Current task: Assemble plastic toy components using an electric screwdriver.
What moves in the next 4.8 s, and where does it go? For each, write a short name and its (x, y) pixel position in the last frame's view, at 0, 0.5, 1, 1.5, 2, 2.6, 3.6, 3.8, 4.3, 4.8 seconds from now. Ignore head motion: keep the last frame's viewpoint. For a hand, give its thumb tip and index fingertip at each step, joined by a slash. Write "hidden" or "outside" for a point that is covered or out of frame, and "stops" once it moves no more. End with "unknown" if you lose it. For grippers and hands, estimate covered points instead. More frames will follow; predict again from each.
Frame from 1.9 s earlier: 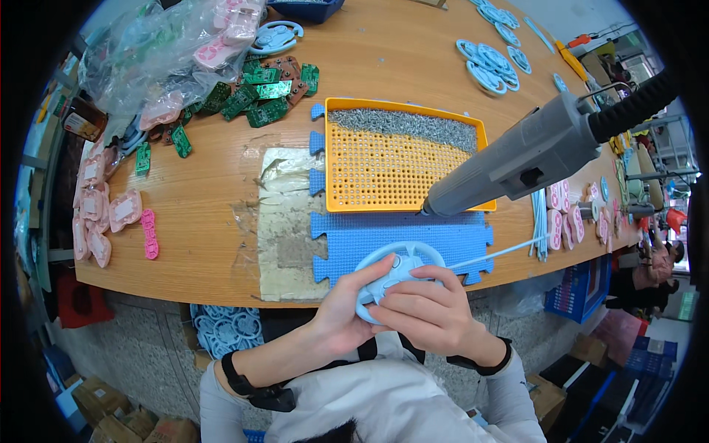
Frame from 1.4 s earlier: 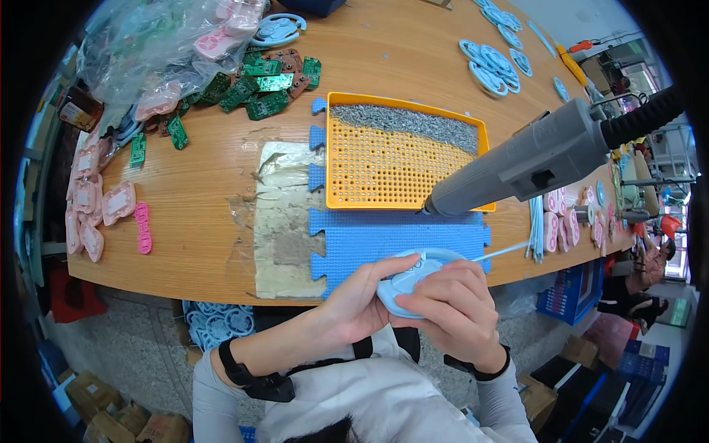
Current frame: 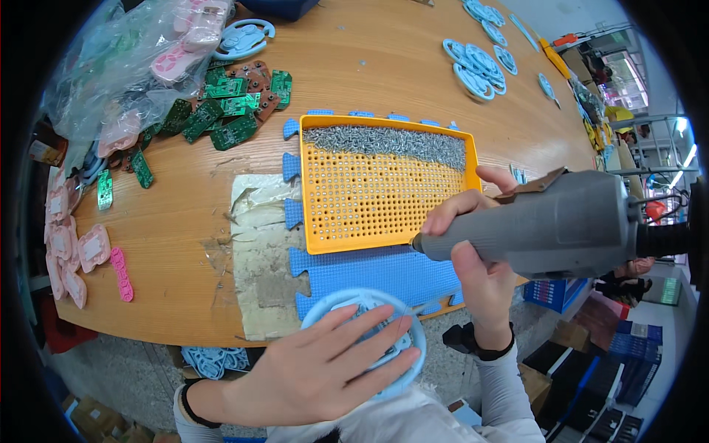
blue toy steering wheel with antenna: (363, 338) (384, 284) (384, 288) (384, 289) (384, 295) (382, 293) stops
gray electric screwdriver: (532, 229) (520, 199) (471, 158) (475, 185) (477, 228) (451, 223) (494, 162) (505, 169) (530, 221) (503, 282)
left hand: (366, 370)/(406, 344) (393, 330)/(418, 302) (396, 325)/(419, 299) (393, 326)/(416, 302) (391, 329)/(406, 313) (388, 331)/(408, 310) (391, 324)/(418, 307) (393, 325)/(419, 308) (392, 325)/(417, 308) (391, 324)/(413, 310)
right hand: (444, 253)/(469, 168) (592, 298)/(510, 162) (542, 268)/(459, 146) (556, 316)/(514, 184) (501, 311)/(487, 274) (454, 292)/(459, 281) (573, 258)/(506, 141) (556, 265)/(500, 151) (592, 311)/(563, 230) (483, 335)/(486, 318)

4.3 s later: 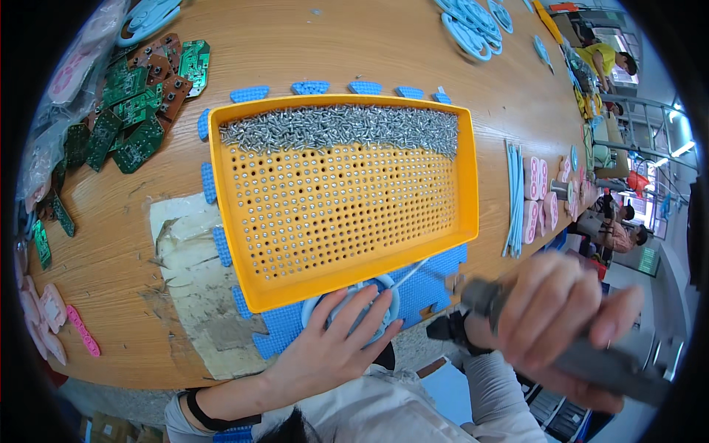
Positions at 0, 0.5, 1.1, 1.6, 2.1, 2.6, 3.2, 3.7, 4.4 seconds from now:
gray electric screwdriver: (565, 338) (504, 397) (472, 397) (450, 394) (503, 392) (563, 279) (548, 282) (448, 410) (399, 417)
left hand: (365, 343)/(393, 322) (364, 343)/(389, 324) (368, 344)/(384, 321) (366, 339)/(385, 321) (369, 345)/(382, 321) (370, 342)/(390, 321) (369, 341)/(390, 318) (375, 342)/(384, 315) (382, 350)/(398, 320)
right hand: (590, 411)/(596, 329) (470, 411)/(475, 392) (457, 418)/(470, 403) (441, 421)/(456, 408) (448, 412)/(444, 403) (580, 375)/(574, 234) (564, 382)/(535, 223) outside/(420, 410) (360, 412)/(365, 394)

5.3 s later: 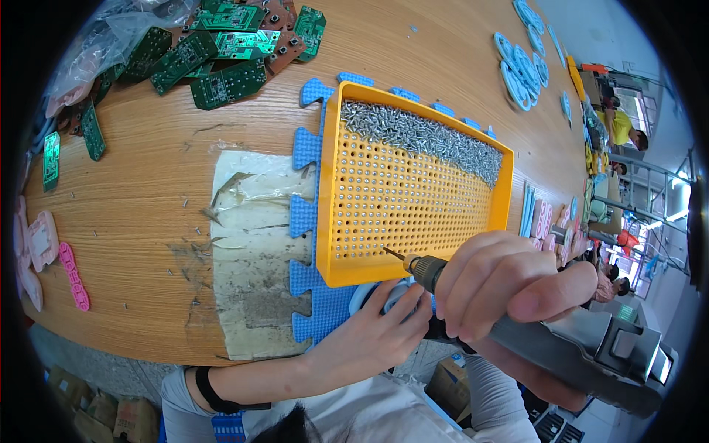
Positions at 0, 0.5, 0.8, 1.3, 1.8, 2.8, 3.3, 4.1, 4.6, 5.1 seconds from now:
gray electric screwdriver: (537, 332) (527, 363) (501, 432) (440, 424) (483, 434) (538, 375) (510, 414) (499, 414) (573, 368) (563, 332)
left hand: (403, 338)/(413, 317) (402, 345)/(416, 314) (402, 352)/(420, 311) (404, 354)/(427, 315) (397, 352)/(429, 313) (397, 358)/(422, 323) (377, 344)/(423, 309) (379, 354)/(428, 311) (407, 330)/(418, 294) (408, 324)/(416, 293)
right hand: (544, 404)/(549, 356) (548, 435)/(557, 354) outside/(514, 435) (426, 434)/(429, 424) outside (530, 382)/(530, 354) (482, 428)/(483, 418) (472, 424)/(440, 420) (570, 434)/(589, 366) (561, 413)/(545, 269)

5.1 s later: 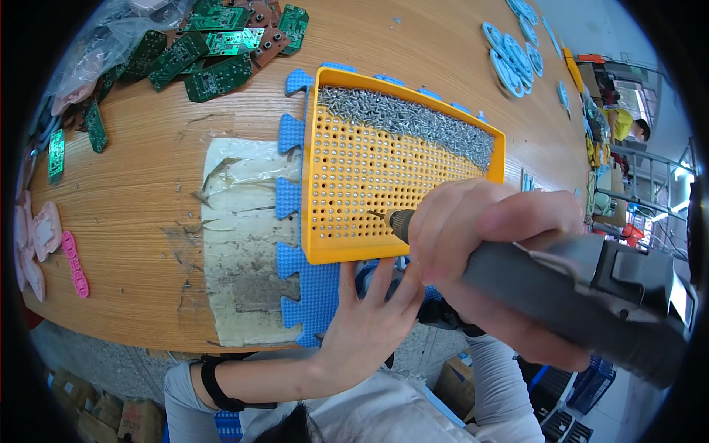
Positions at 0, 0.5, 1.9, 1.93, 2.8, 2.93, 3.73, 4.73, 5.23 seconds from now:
gray electric screwdriver: (543, 282) (575, 325) (575, 328) (578, 327) (517, 197) stops
blue steering wheel half shell: hidden hidden hidden hidden hidden hidden (503, 69) (392, 317) (356, 295)
brown circuit board: hidden hidden hidden hidden hidden hidden hidden (184, 214) (195, 238)
left hand: (402, 313)/(409, 280) (405, 311)/(421, 280) (392, 325)/(415, 286) (390, 326)/(416, 286) (206, 394)/(184, 358) (224, 396)/(208, 361) (231, 364)/(224, 330) (175, 248)/(172, 229) (192, 242)/(190, 227)
right hand: (562, 400)/(523, 225) (609, 395)/(607, 287) (529, 374)/(504, 310) (526, 363)/(505, 308) (510, 96)/(516, 85) (501, 66)/(518, 54) (485, 69)/(507, 65) (405, 294)/(390, 279) (405, 282)/(415, 259)

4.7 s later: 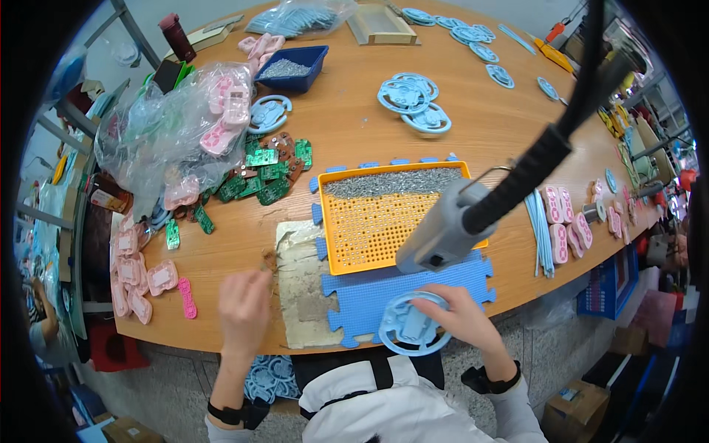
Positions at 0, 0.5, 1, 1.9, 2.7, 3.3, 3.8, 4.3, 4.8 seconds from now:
blue steering wheel half shell: (415, 323) (385, 309) stops
brown circuit board: (267, 262) (275, 279) (377, 310) (378, 311) (378, 313) (380, 311) stops
thin blue plastic rod: hidden hidden hidden hidden (519, 244) (453, 302) (448, 291) (445, 292) (437, 292)
left hand: (262, 283)/(261, 269) (273, 282)/(272, 272) (377, 321)/(377, 310) (381, 335)/(379, 312) (382, 334)/(377, 311) (385, 335)/(379, 308) (389, 335)/(383, 309) stops
right hand: (417, 301)/(411, 296) (420, 294)/(425, 276) (402, 298)/(401, 282) (432, 288)/(430, 275) (532, 209)/(542, 194) (445, 307)/(436, 298) (441, 303)/(424, 295) (437, 302)/(424, 296) (438, 307)/(441, 282)

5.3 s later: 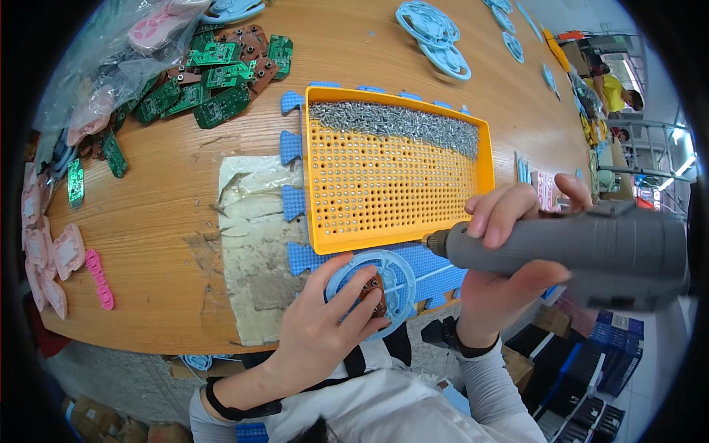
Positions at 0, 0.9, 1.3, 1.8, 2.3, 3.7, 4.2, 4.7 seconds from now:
gray electric screwdriver: (559, 249) (536, 239) (523, 255) (551, 302) (519, 351) (537, 260) (519, 225) (556, 299)
thin blue plastic rod: (433, 272) (421, 278) (416, 280) (434, 272) (439, 270) (433, 274) stops
right hand: (563, 276)/(546, 158) (571, 346)/(493, 190) (528, 382)/(464, 205) (593, 411)/(572, 280) (501, 371)/(485, 354) (589, 375)/(540, 229) (544, 278)/(470, 156) (612, 407)/(576, 305)

